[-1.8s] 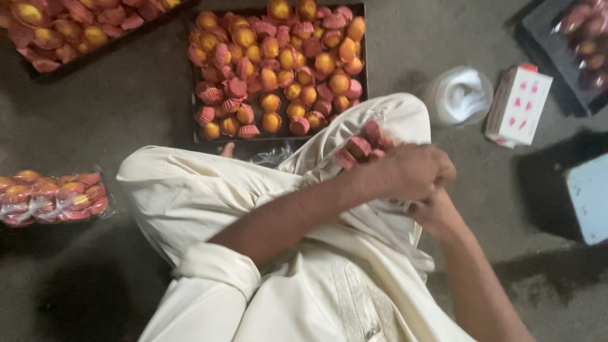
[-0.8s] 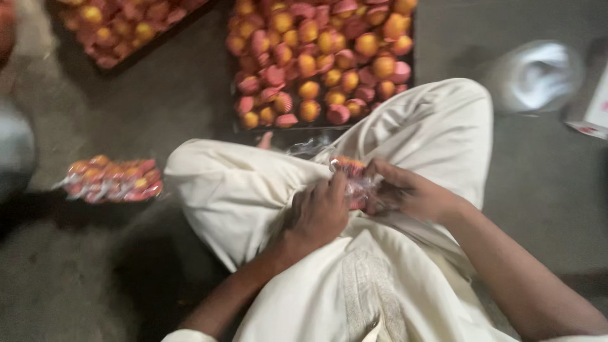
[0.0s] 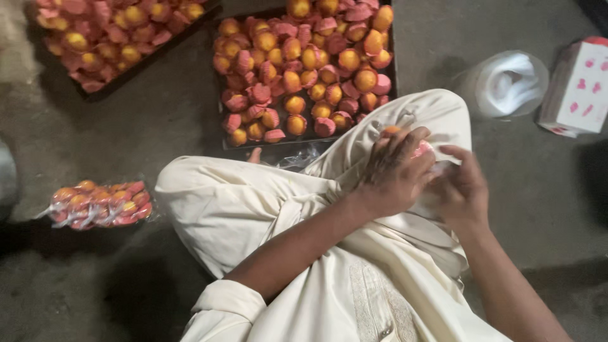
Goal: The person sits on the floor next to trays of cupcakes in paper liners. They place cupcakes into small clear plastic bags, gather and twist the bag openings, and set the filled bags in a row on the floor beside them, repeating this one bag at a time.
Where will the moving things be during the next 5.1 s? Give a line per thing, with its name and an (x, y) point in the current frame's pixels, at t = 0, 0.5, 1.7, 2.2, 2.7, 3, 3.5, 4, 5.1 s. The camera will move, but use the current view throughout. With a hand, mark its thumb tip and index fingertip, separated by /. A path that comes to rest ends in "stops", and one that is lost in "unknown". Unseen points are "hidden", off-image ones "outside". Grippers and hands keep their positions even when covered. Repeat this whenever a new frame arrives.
clear plastic bag of cupcakes: (407, 147) (407, 145) (415, 149) (411, 148) (416, 148) (408, 148) (401, 146) (399, 147) (352, 141)
left hand: (431, 180)/(430, 159) (421, 178)/(434, 140) (429, 195)/(445, 157) (440, 197)/(444, 163) (441, 191)/(447, 170) (435, 210)/(445, 180) (440, 183)/(444, 174) (440, 193)/(453, 192) (368, 154)/(366, 132)
right hand: (436, 177)/(442, 147) (454, 192)/(449, 163) (432, 200)/(424, 187) (443, 192)/(431, 190) (441, 204)/(434, 199) (447, 196)/(432, 189) (452, 196)/(440, 190) (460, 206)/(444, 187) (376, 165)/(370, 160)

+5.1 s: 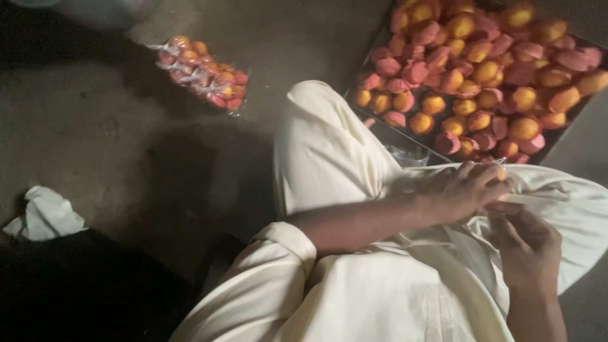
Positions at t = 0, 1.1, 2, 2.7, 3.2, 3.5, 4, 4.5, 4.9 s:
clear plastic bag of cupcakes: (489, 179) (249, 94) (240, 105) stops
clear plastic bag of cupcakes: hidden hidden (402, 149) (433, 146) (436, 159) (455, 157) (453, 141) outside (408, 6)
left hand: (489, 199)/(510, 181) (262, 87)/(239, 69) (402, 127)/(407, 83) (425, 132)/(420, 129) (440, 153)/(419, 153) (441, 178)/(462, 147) (445, 141)/(442, 139) (407, 47)/(397, 6) (406, 52)/(404, 35)
right hand: (497, 216)/(494, 208) (424, 171)/(431, 150) (419, 160)/(420, 157) (461, 154)/(473, 159) (442, 174)/(446, 176) (465, 164)/(480, 156) (446, 166)/(457, 135) (416, 24)/(440, 25) (416, 75)/(416, 59)

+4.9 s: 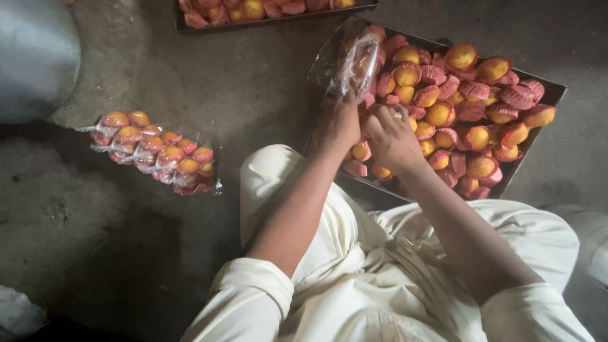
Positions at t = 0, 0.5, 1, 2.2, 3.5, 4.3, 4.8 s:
clear plastic bag of cupcakes: (350, 62) (338, 73) (326, 103) (431, 182) (428, 240) (379, 124) (384, 130)
handful of cupcakes in pink liners: (371, 123) (406, 148) (402, 145) (451, 241) hidden (381, 120) (387, 127)
handful of cupcakes in pink liners: hidden hidden hidden hidden hidden (512, 134) (534, 104)
left hand: (356, 107)/(351, 88) (347, 141)/(346, 117) (346, 148)/(346, 139) (416, 231)/(434, 211) (448, 233)/(472, 233) (353, 129)/(374, 101) (360, 133)/(382, 106)
right hand: (370, 134)/(366, 123) (393, 158)/(413, 134) (395, 153)/(414, 130) (427, 263)/(473, 236) (421, 220)/(414, 210) (502, 139)/(520, 123) (522, 110)/(550, 82)

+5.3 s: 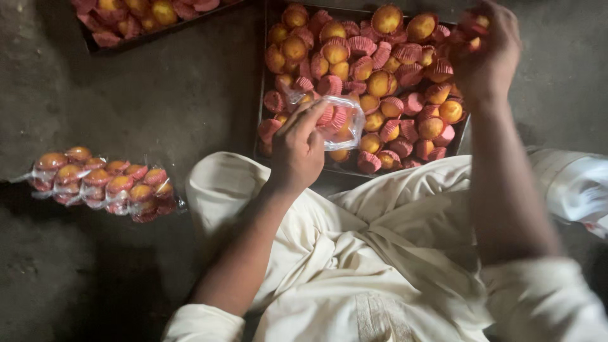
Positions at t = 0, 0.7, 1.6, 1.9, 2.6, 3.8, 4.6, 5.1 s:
clear plastic bag of cupcakes: (333, 121) (383, 225) (458, 258) (470, 265) (466, 258) (372, 266) (492, 262) (475, 238)
left hand: (312, 128)/(326, 99) (383, 213)/(409, 202) (560, 336)/(557, 329) outside outside (356, 274)/(355, 286) (493, 290)/(527, 258) (475, 284)/(524, 264)
right hand: (452, 40)/(473, 2) (392, 217)/(382, 195) (503, 310)/(511, 283) (499, 295)/(504, 264) (497, 294)/(517, 269) (404, 298)/(395, 284) (502, 266)/(526, 256) (475, 285)/(471, 260)

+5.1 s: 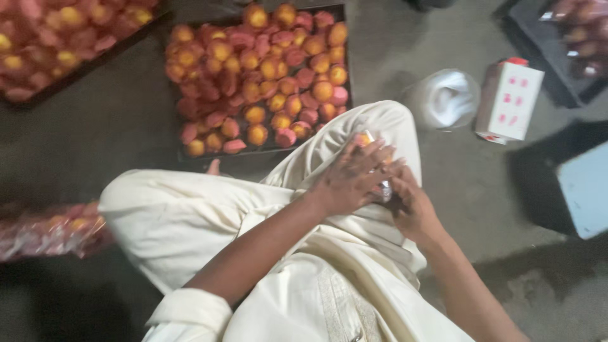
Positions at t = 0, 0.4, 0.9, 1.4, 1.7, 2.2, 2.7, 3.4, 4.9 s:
clear plastic bag of cupcakes: (372, 160) (338, 172) (79, 206) (105, 219) (104, 215) (89, 223) (89, 223) (89, 223) (113, 214)
left hand: (383, 197)/(403, 160) (360, 206)/(370, 191) (45, 234)/(44, 224) (76, 234)/(66, 232) (75, 226)/(66, 225) (278, 298)/(294, 297) (422, 340)/(445, 332) (294, 198)/(302, 171) (113, 220)/(112, 216)
right hand: (390, 202)/(376, 180) (376, 215)/(358, 197) (305, 172)/(298, 160) (301, 172)/(297, 160) (299, 168)/(299, 156) (300, 177)/(299, 168) (437, 106)/(446, 99) (327, 186)/(332, 183) (285, 173)/(286, 171)

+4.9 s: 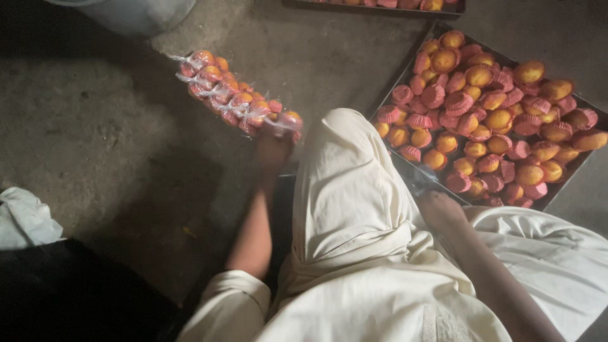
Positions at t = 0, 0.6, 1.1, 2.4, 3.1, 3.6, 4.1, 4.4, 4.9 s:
clear plastic bag: hidden hidden (425, 173) (444, 180) (468, 182) (400, 56) (412, 56) (494, 97) (465, 136)
handful of cupcakes in pink liners: hidden hidden hidden hidden hidden (433, 120) (459, 116) (484, 146) (483, 177)
left hand: (289, 132)/(287, 127) (333, 97)/(336, 76) (445, 129)/(441, 134) (450, 176)/(445, 164) (470, 205)/(489, 204) (416, 109)/(403, 68) (420, 104)/(422, 82) (455, 142)/(483, 121) (448, 170)/(449, 161)
right hand: (424, 206)/(422, 204) (407, 187)/(413, 168) (447, 183)/(446, 168) (452, 202)/(463, 203) (445, 217)/(466, 183) (424, 137)/(423, 125) (458, 121)/(470, 102) (508, 151)/(515, 144) (500, 188)/(518, 182)

